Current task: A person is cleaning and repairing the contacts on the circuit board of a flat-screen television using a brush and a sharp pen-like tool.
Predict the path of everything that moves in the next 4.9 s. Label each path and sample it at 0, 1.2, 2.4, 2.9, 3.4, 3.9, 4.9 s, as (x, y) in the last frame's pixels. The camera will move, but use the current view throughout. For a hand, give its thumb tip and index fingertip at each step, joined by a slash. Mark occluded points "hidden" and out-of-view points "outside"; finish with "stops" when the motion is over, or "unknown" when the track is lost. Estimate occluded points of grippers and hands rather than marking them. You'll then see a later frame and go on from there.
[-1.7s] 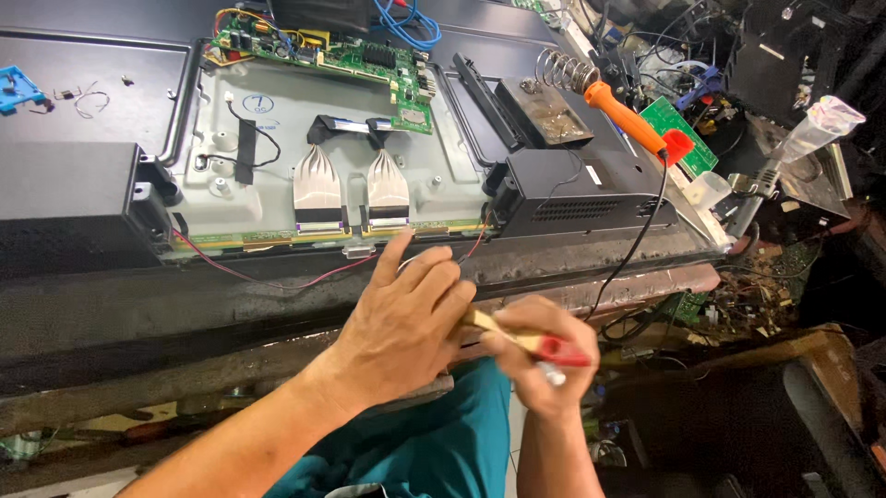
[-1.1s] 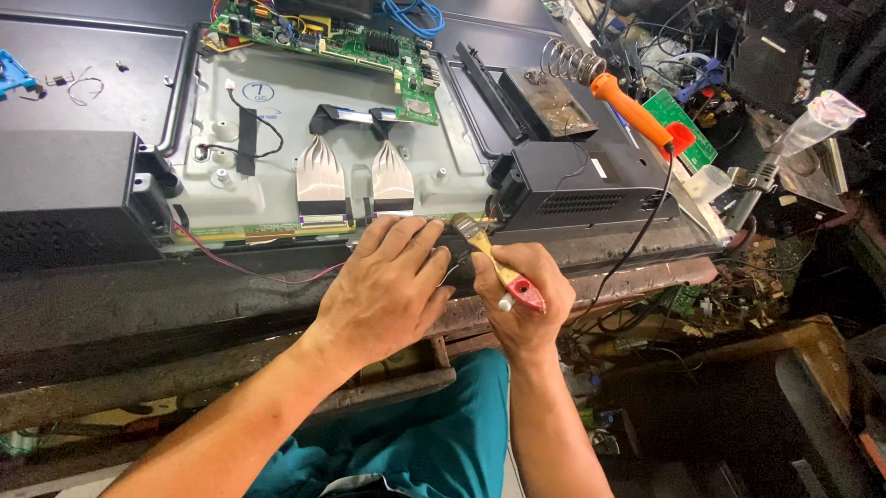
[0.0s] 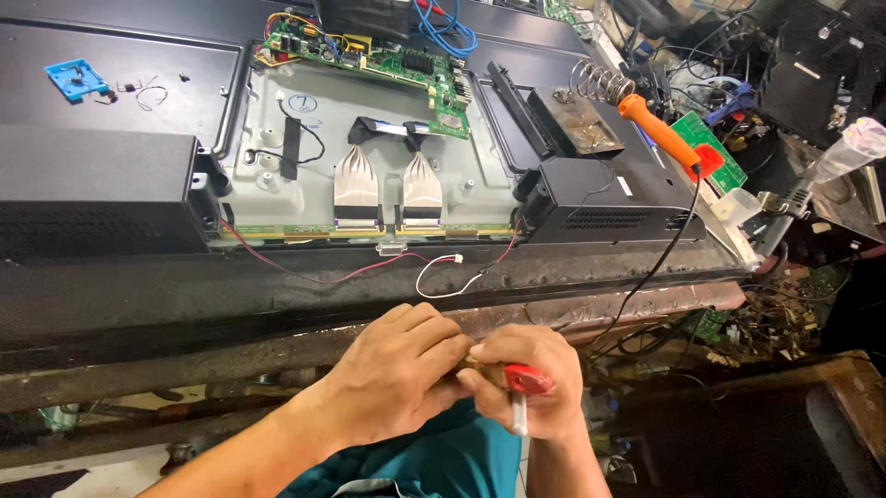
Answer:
small wooden brush with red-tipped handle: (498, 371) (455, 255) (463, 341) (418, 311) (431, 298) stops
silver pen-like precision knife: (519, 409) hidden hidden (540, 266) (500, 259) (486, 267) (481, 271)
left hand: (475, 369)/(459, 360) (405, 284)/(394, 252) (423, 322)/(445, 300) (425, 320)/(397, 311) (419, 305)/(400, 297) stops
right hand: (459, 378)/(478, 354) (424, 251)/(421, 233) (434, 349)/(453, 329) (555, 248)/(495, 254) (458, 242)/(464, 239) (447, 244)/(453, 241) (445, 252)/(450, 252)

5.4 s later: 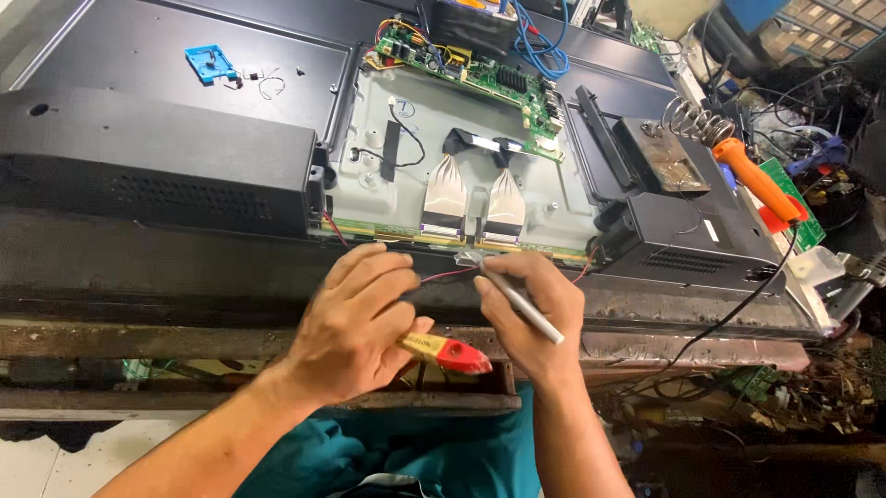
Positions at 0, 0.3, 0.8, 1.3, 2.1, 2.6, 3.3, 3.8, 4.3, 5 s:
small wooden brush with red-tipped handle: (424, 346) (407, 316) (410, 307) stops
silver pen-like precision knife: (518, 302) (486, 284) (469, 287) (467, 289) (468, 290) (465, 286) (470, 285) (466, 282) (464, 281) (458, 279)
left hand: (429, 325)/(402, 326) (409, 297)/(391, 289) stops
right hand: (485, 280)/(487, 268) (450, 262)/(452, 252) (440, 263)/(438, 253) (435, 263)/(434, 257) (436, 262)/(435, 255) (433, 260)/(434, 254) (433, 260)/(434, 250) (431, 259)/(432, 249) (428, 260)/(428, 249) (423, 262)/(423, 248)

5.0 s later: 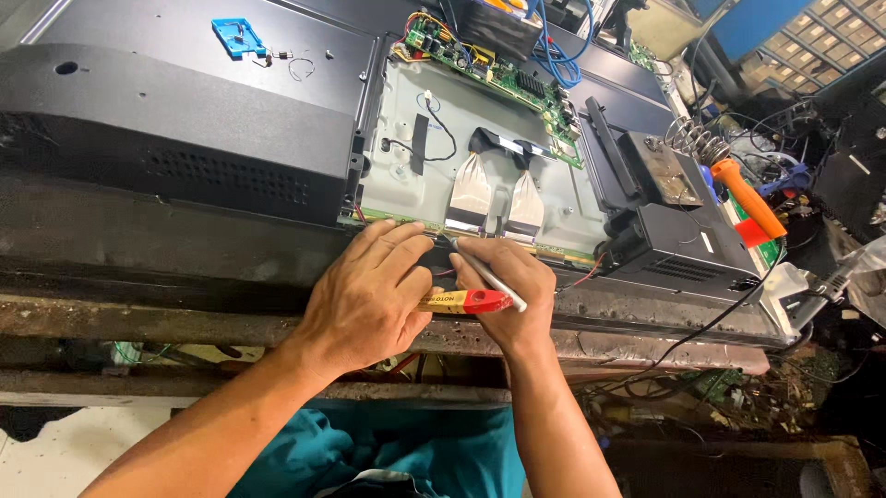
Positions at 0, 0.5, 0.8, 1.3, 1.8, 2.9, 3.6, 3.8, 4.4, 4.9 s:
small wooden brush with red-tipped handle: (444, 302) (445, 300) (446, 300) (446, 301) (447, 301) (446, 302) (446, 303) (448, 300) (451, 298) (452, 283)
left hand: (438, 291)/(417, 285) (433, 287)/(415, 286) (434, 286)/(417, 285) (435, 287)/(417, 283) (436, 286)/(416, 285) (434, 288)/(416, 284) (434, 289)/(415, 285) (435, 288)/(416, 284) (435, 288)/(419, 282) (442, 277)/(432, 273)

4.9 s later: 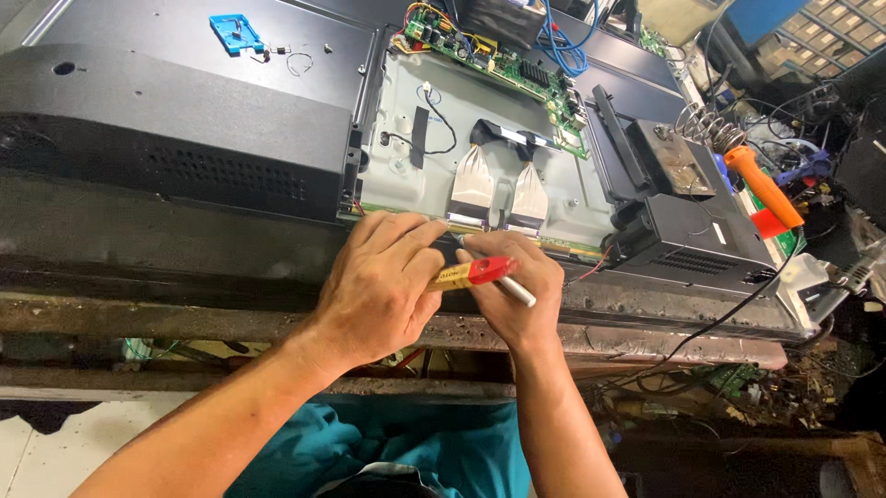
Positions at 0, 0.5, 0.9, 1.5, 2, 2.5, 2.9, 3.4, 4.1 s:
small wooden brush with red-tipped handle: (451, 277) (461, 192) (464, 185) (421, 221) (443, 250) (499, 252) (426, 224) (440, 225) (440, 214)
silver pen-like precision knife: (498, 277) (501, 273) (502, 271) (541, 296) (551, 298) (578, 303) (567, 291) (539, 267) (518, 269)
left hand: (442, 271)/(431, 267) (433, 215)/(433, 198) (436, 214)/(437, 192) (459, 226)/(439, 229) (441, 244)/(453, 242) (499, 243)/(504, 247) (464, 237)/(459, 250) (457, 246)/(438, 250) (457, 238)/(435, 249)
right hand: (459, 251)/(466, 243) (464, 248)/(469, 245) (466, 249)/(469, 243) (504, 266)/(509, 251) (516, 271)/(522, 253) (543, 278)/(548, 260) (524, 268)/(539, 253) (495, 252)/(497, 241) (480, 249)/(478, 243)

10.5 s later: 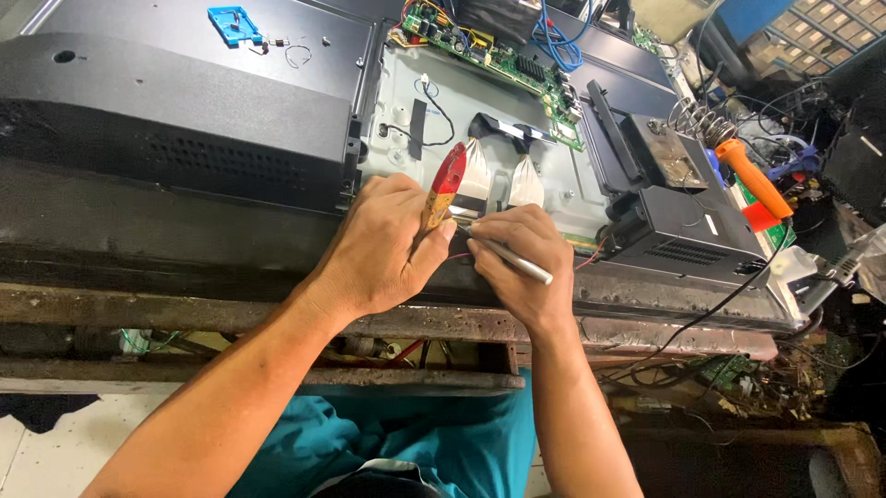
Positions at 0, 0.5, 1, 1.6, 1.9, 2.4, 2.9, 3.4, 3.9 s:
small wooden brush with red-tipped handle: (438, 205) (436, 206) (437, 206) (435, 206) (430, 206) (433, 205) (429, 206) (429, 203) (467, 231)
silver pen-like precision knife: (511, 256) (509, 255) (510, 254) (508, 255) (507, 254) (508, 254) (504, 253) (503, 255) (563, 314)
left hand: (454, 227)/(427, 240) (454, 228)/(428, 240) (453, 227)/(427, 238) (448, 228)/(429, 237) (448, 225)/(429, 235) (449, 224)/(432, 230) (449, 223)/(435, 225) (446, 220)/(438, 228) (484, 232)/(479, 232)
right hand: (470, 236)/(472, 230) (469, 237)/(471, 229) (469, 237)/(469, 229) (465, 237)/(468, 230) (468, 236)/(467, 229) (465, 236)/(465, 228) (462, 235)/(462, 226) (465, 238)/(468, 229) (518, 291)/(528, 281)

